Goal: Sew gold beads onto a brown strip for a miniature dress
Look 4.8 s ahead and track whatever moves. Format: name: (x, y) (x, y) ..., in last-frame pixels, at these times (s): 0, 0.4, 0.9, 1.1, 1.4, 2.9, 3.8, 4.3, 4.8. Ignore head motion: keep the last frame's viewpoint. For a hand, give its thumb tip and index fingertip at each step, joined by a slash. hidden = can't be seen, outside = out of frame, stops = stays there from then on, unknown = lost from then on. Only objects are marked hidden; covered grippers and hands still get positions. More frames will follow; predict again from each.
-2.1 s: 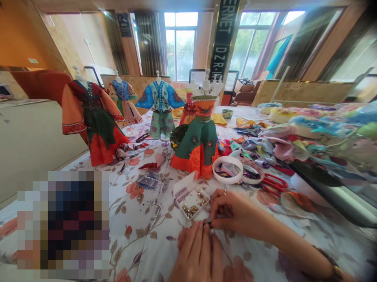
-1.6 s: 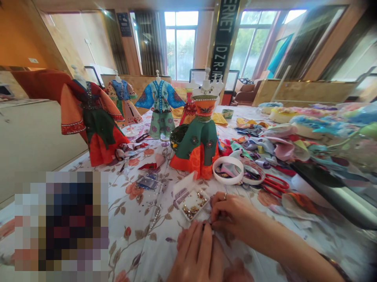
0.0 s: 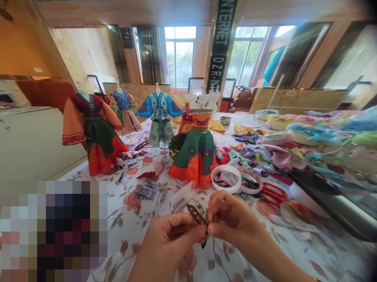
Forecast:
brown beaded fabric strip: (202, 222) (206, 224) (206, 224) (206, 225) (206, 224) (207, 232) (204, 226) (204, 227) (204, 230)
left hand: (208, 224)/(205, 239) (208, 222)/(205, 234) (207, 220)/(205, 230) (208, 218)/(205, 221) (206, 218)/(192, 212) (206, 223)/(183, 213) (207, 227)/(188, 230) unknown
right hand: (206, 227)/(212, 212) (209, 227)/(211, 218) (207, 220)/(208, 223) (206, 219)/(209, 222) (212, 217)/(213, 225) (216, 219)/(215, 235) (217, 226)/(210, 235) (216, 226)/(213, 235) (206, 226)/(212, 223)

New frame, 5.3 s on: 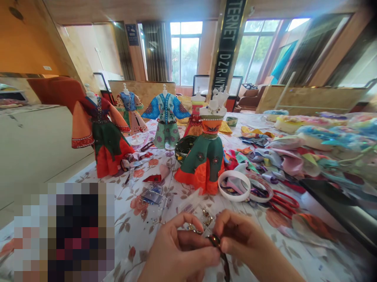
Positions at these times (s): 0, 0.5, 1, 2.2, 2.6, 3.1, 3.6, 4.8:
brown beaded fabric strip: (220, 248) (221, 247) (215, 235) (217, 271) (212, 261) (208, 264) (214, 260) (214, 260)
left hand: (221, 250)/(201, 233) (218, 246)/(198, 232) (214, 237)/(194, 226) (211, 281)/(220, 279) (202, 261)/(211, 276) (203, 259)/(205, 269) (193, 252)/(204, 263) (225, 252)/(213, 221)
right hand: (218, 245)/(219, 239) (222, 238)/(221, 243) (213, 232)/(219, 242) (227, 272)/(219, 279) (229, 254)/(222, 256) (224, 245)/(224, 251) (244, 189)/(239, 186) (229, 212)/(236, 207)

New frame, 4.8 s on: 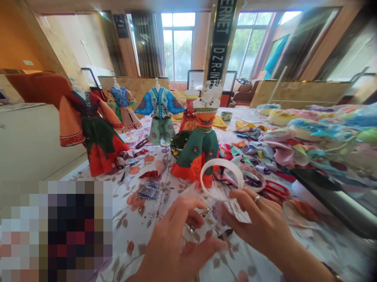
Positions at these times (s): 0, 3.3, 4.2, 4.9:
white tape roll: (221, 179) (200, 212) (195, 209) (190, 218)
left hand: (220, 239)/(208, 211) (211, 235)/(218, 247) (209, 229)/(201, 254) (207, 234)/(201, 255)
right hand: (224, 202)/(230, 197) (233, 205)/(232, 220) (227, 212)/(231, 221) (222, 228)/(237, 212)

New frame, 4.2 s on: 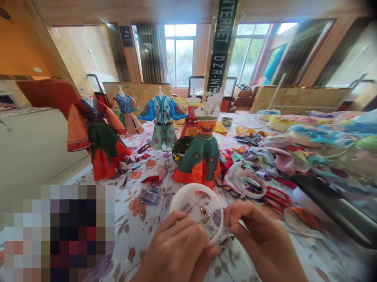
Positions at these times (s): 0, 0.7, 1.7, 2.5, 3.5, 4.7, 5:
white tape roll: (197, 215) (192, 224) (193, 222) (185, 198) (243, 176) (235, 185) (235, 185)
left hand: (211, 235)/(203, 261) (208, 240)/(203, 262) (204, 235)/(204, 257) (193, 224)/(203, 212) (179, 233)/(199, 229) (180, 228)/(197, 226) (183, 224)/(196, 227)
right hand: (228, 218)/(232, 228) (223, 234)/(238, 219) (234, 216)/(231, 204) (226, 256)/(208, 213) (247, 183)/(245, 176) (207, 231)/(202, 232) (207, 232)/(203, 234)

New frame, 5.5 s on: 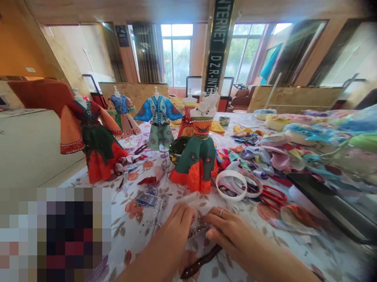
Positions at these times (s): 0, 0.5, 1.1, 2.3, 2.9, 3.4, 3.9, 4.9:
small piece of white tape: hidden (199, 216) (196, 215) (203, 225) (206, 223) (205, 224) (204, 221) hidden
left hand: (185, 238)/(194, 231) (196, 215)/(199, 225) (197, 211)/(197, 225) (208, 229)/(210, 236) (209, 230)/(212, 232) (208, 220)/(208, 227) (207, 219)/(212, 233) (212, 227)/(215, 239)
right hand: (204, 229)/(203, 239) (208, 220)/(197, 223) (206, 219)/(194, 219) (202, 225)/(196, 240) (204, 220)/(203, 243) (205, 220)/(196, 227) (206, 221)/(196, 219) (205, 224)/(197, 226)

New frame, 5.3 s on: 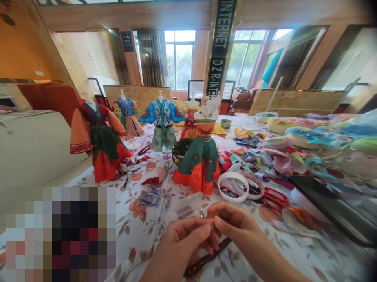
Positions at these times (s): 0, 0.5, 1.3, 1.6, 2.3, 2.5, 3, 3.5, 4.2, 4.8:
left hand: (216, 225)/(220, 239) (212, 232)/(217, 233) (213, 237)/(213, 243) (219, 233)/(211, 242) (217, 235)/(203, 234) (216, 240)/(207, 238) (214, 243)/(210, 243) (213, 240)/(209, 242) (216, 240)/(214, 238) (215, 238)/(215, 231)
right hand: (212, 217)/(206, 216) (214, 229)/(203, 214) (214, 239)/(203, 215) (213, 228)/(202, 215) (215, 227)/(212, 229) (214, 227)/(213, 229) (215, 229)/(215, 232) (214, 230)/(217, 234) (214, 227)/(216, 233) (210, 225)/(216, 233)

